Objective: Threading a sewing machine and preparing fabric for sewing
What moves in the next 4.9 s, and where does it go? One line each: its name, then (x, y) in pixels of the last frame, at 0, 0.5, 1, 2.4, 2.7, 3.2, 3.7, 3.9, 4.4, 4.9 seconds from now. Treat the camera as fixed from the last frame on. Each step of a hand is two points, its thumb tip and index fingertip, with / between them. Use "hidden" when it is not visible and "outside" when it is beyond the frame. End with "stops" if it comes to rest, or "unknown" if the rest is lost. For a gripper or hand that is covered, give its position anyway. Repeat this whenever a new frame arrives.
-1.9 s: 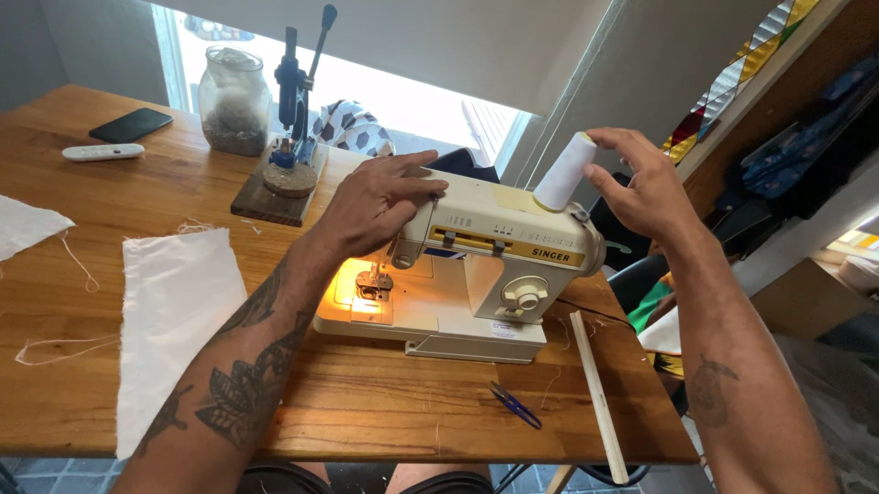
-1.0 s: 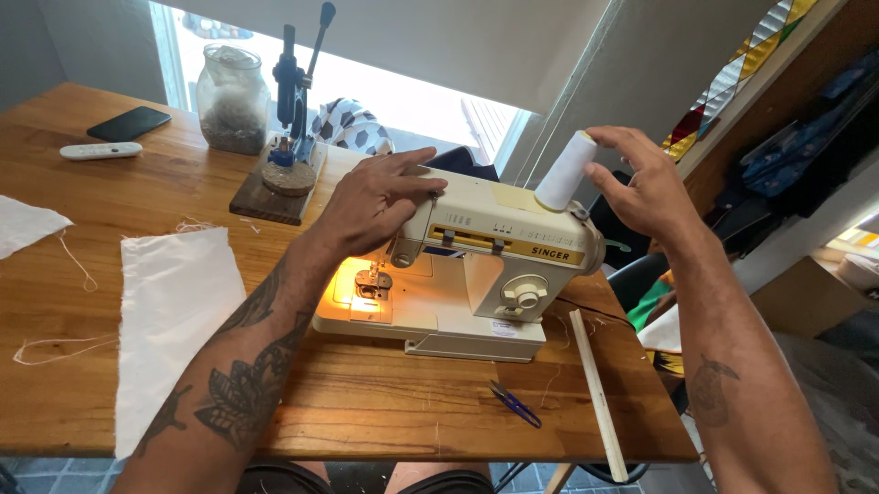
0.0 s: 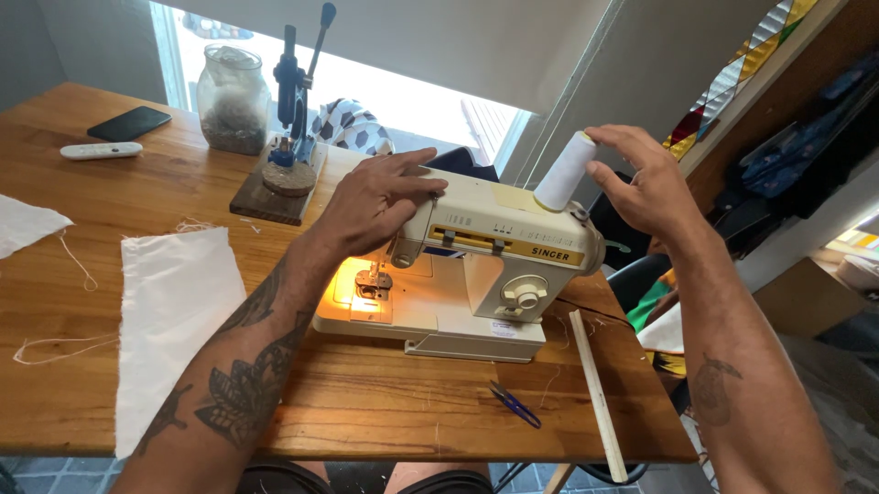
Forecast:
white thread cone: (564, 172) (562, 169) (559, 167) (526, 190) (535, 180) (579, 150) (569, 167) (569, 170) (570, 172) (562, 169)
left hand: (406, 209)/(446, 184) (404, 208)/(447, 183) (405, 207)/(446, 181) (429, 205)/(450, 180) (431, 204)/(448, 181) (434, 205)/(444, 178) (410, 209)/(436, 170) (403, 213)/(440, 188) (405, 211)/(441, 191) (411, 210)/(438, 186)
right hand: (592, 164)/(589, 127) (589, 164)/(584, 127) (584, 161)/(580, 124) (528, 204)/(506, 162) (548, 205)/(508, 154) (586, 146)/(585, 102) (571, 152)/(581, 105) (563, 155)/(585, 129) (580, 143)/(593, 130) (579, 129)/(583, 129)

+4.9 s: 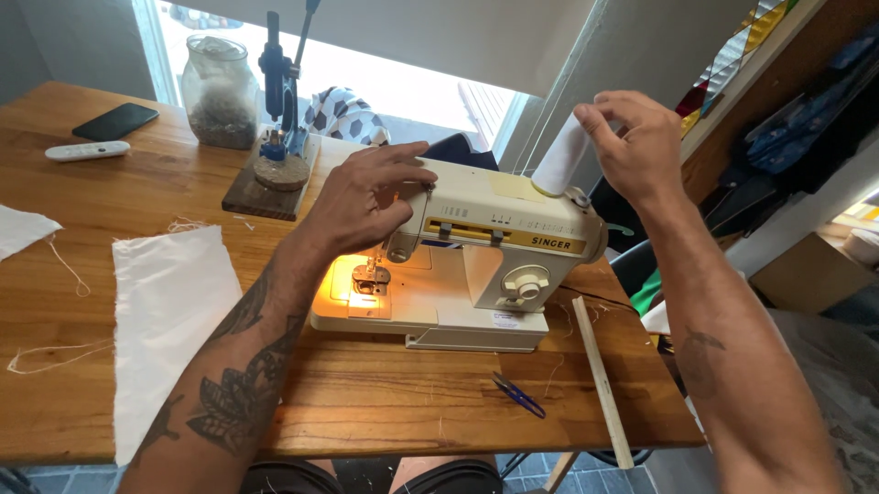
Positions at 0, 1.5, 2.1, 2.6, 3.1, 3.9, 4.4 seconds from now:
blue thread snips: (519, 395) (519, 395) (519, 395) (519, 395) (518, 396) (653, 236) (615, 190)
left hand: (405, 203)/(432, 176) (402, 203)/(430, 175) (395, 206)/(434, 173) (488, 152)/(498, 119) (512, 180)/(523, 160) (566, 160)/(551, 138) (570, 168)/(566, 128)
right hand: (578, 110)/(583, 111) (575, 112)/(585, 115) (563, 135)/(572, 112) (587, 199)/(597, 202) (519, 413)/(515, 398) (608, 229)/(608, 215) (585, 205)/(588, 207)

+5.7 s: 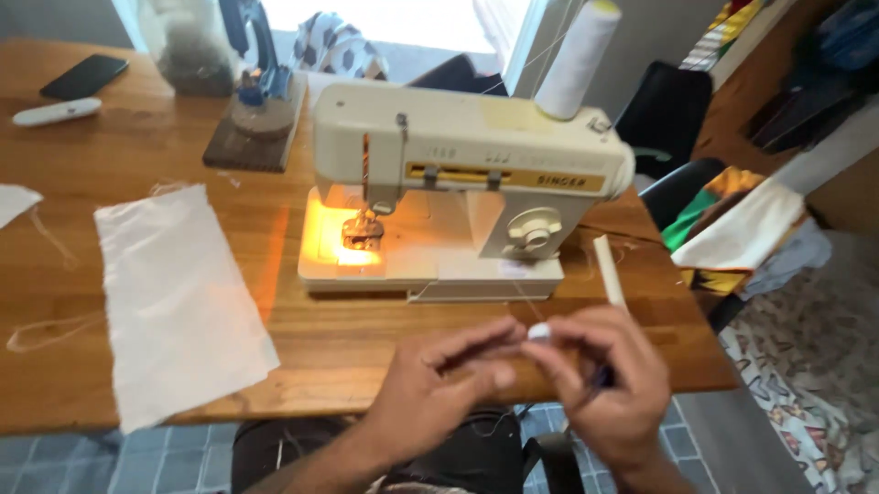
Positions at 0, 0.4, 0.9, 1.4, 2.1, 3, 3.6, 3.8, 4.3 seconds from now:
blue thread snips: (599, 376) (481, 439) (443, 385) (418, 374) (391, 327) (448, 441) (463, 461) (467, 456) (469, 444)
small bobbin: (538, 332) (449, 410) (408, 416) (370, 424) (361, 415) (400, 439) (412, 448) stops
left hand: (510, 376)/(514, 326) (451, 425)/(453, 393) (404, 420)/(411, 394) (372, 432)/(374, 406) (365, 424)/(363, 397) (400, 446)/(402, 428) (423, 459)/(416, 437) (417, 453)/(391, 406) (421, 465)/(394, 409)
right hand: (526, 351)/(550, 328) (454, 425)/(462, 406) (455, 385)/(429, 387) (431, 380)/(417, 378) (408, 331)/(398, 342) (408, 449)/(407, 423) (427, 444)/(420, 439) (417, 455)/(424, 435) (451, 458)/(444, 427)

